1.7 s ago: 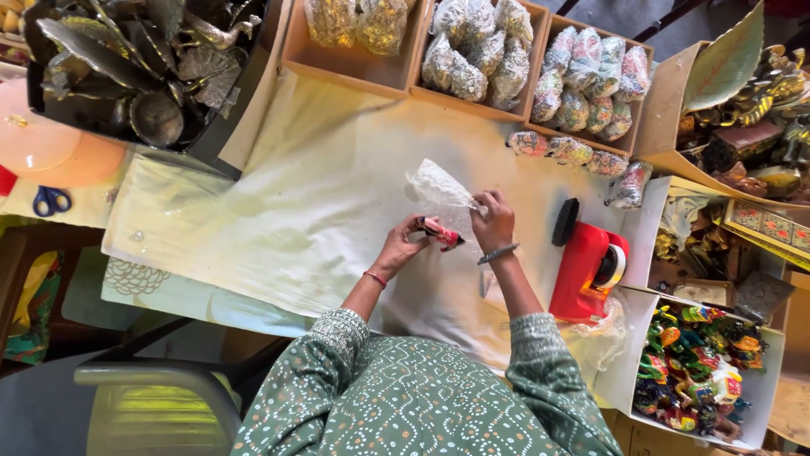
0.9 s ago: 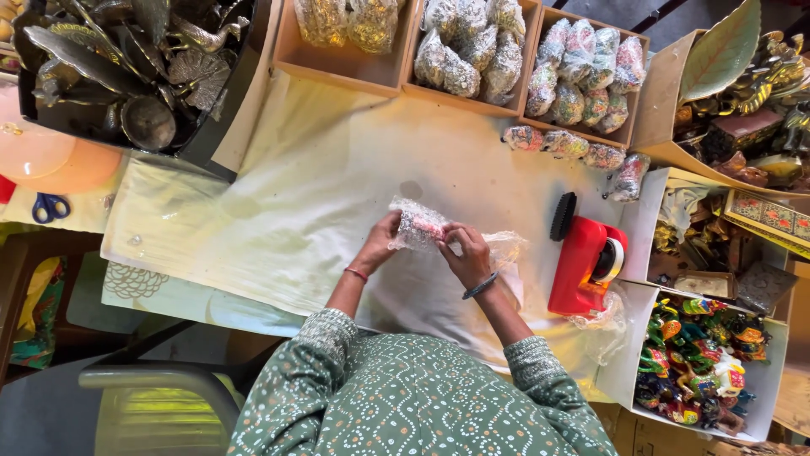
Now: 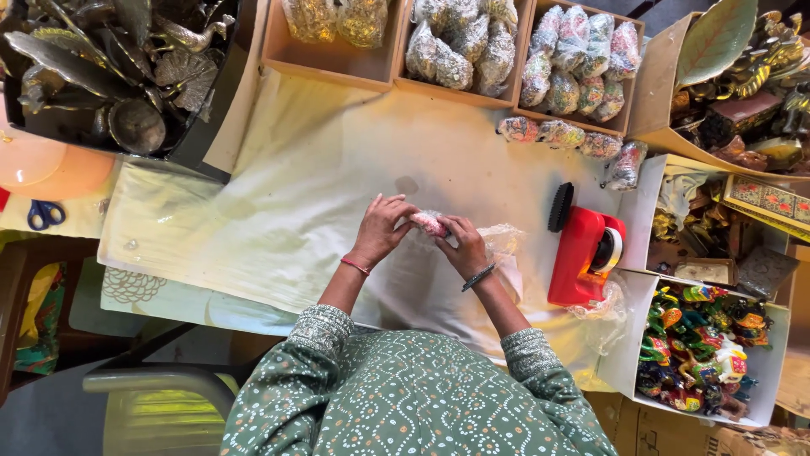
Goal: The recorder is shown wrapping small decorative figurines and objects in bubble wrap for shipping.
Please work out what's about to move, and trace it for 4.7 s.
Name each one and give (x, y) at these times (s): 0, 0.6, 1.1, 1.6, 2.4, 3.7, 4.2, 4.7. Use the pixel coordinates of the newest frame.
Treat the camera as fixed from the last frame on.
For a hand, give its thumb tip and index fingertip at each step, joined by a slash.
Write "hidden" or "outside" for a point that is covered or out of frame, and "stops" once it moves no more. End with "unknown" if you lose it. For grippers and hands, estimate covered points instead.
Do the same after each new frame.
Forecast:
clear bubble wrap sheet: (427, 225) (423, 223) (432, 222) (471, 214) (427, 242) (426, 218) (419, 216) (408, 214)
left hand: (414, 223)/(415, 213) (409, 216)/(401, 186) (381, 211)/(383, 181) (428, 229)/(406, 180) (417, 210)/(412, 224) (379, 234)/(388, 234) (385, 226)/(396, 228) (362, 210)/(369, 211)
right hand: (436, 239)/(439, 218) (426, 251)/(444, 207) (468, 228)/(460, 209) (511, 202)/(499, 205) (464, 245)/(462, 250) (478, 270)/(474, 245) (437, 239)/(445, 207) (440, 251)/(460, 213)

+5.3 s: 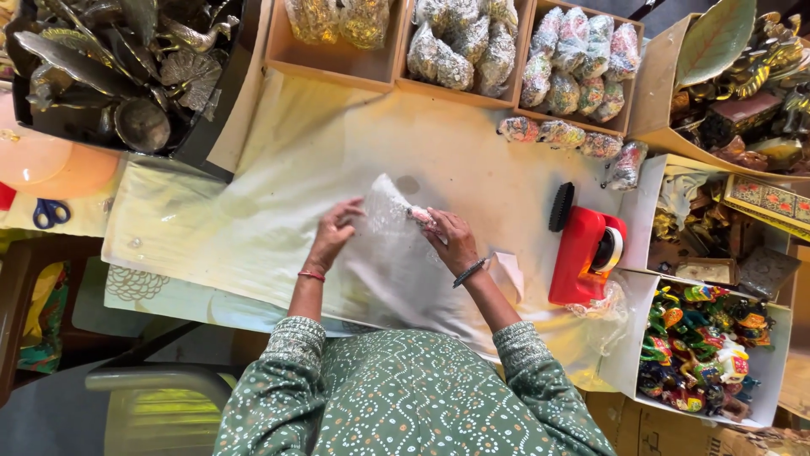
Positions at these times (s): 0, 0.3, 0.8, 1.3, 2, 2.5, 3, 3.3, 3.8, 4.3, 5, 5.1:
small red painted figurine: (423, 217) (422, 218) (431, 217) (434, 220) (423, 225) (438, 229) (423, 212) (416, 200) (432, 205) (429, 205) stops
clear bubble wrap sheet: (395, 210) (407, 210) (425, 217) (420, 219) (423, 226) (435, 230) (431, 216) (434, 208) (434, 208) (431, 207) stops
left hand: (348, 230)/(363, 216) (397, 206)/(396, 177) (430, 227)/(427, 200) (412, 241)/(391, 190) (438, 235)/(432, 220) (436, 243)/(436, 230) (426, 225)/(427, 217) (419, 212)/(422, 207) (435, 216)/(438, 211) (434, 212)/(439, 206) stops
right hand: (424, 232)/(428, 208) (425, 232)/(429, 209) (428, 231)/(435, 213) (430, 233)/(437, 213) (429, 239)/(435, 219) (437, 248)/(452, 211) (459, 249)/(468, 216) (497, 248)/(495, 216) (466, 225)/(465, 211) (449, 227)/(442, 211) (437, 239)/(437, 213) (434, 244)/(436, 213)

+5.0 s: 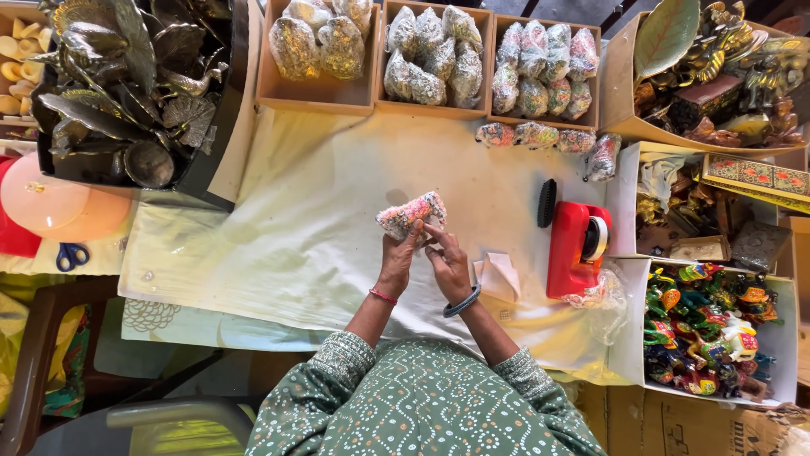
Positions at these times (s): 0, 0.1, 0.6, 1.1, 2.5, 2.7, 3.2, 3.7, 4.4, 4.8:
small red painted figurine: (414, 214) (414, 211) (415, 209) (433, 221) (477, 230) (480, 234) (461, 236) (441, 229) (437, 224) (437, 223)
clear bubble wrap sheet: (414, 217) (414, 214) (414, 211) (430, 222) (477, 231) (479, 236) (461, 237) (446, 228) (440, 222) (441, 222)
left hand: (420, 222)/(423, 213) (421, 221)/(424, 213) (417, 218)/(421, 207) (439, 237)/(439, 225) (444, 239)/(452, 229) (447, 233)/(432, 202) (460, 250)/(458, 231) (451, 238)/(434, 222) (443, 234)/(435, 218) (441, 234)/(436, 217)
right hand: (428, 248)/(425, 223) (426, 253)/(424, 223) (450, 230)/(465, 207) (447, 234)/(460, 210) (492, 233)/(472, 214) (490, 233)/(469, 217) (469, 239)/(450, 215) (461, 240)/(468, 223) (477, 241)/(469, 234) (472, 244)/(468, 236)

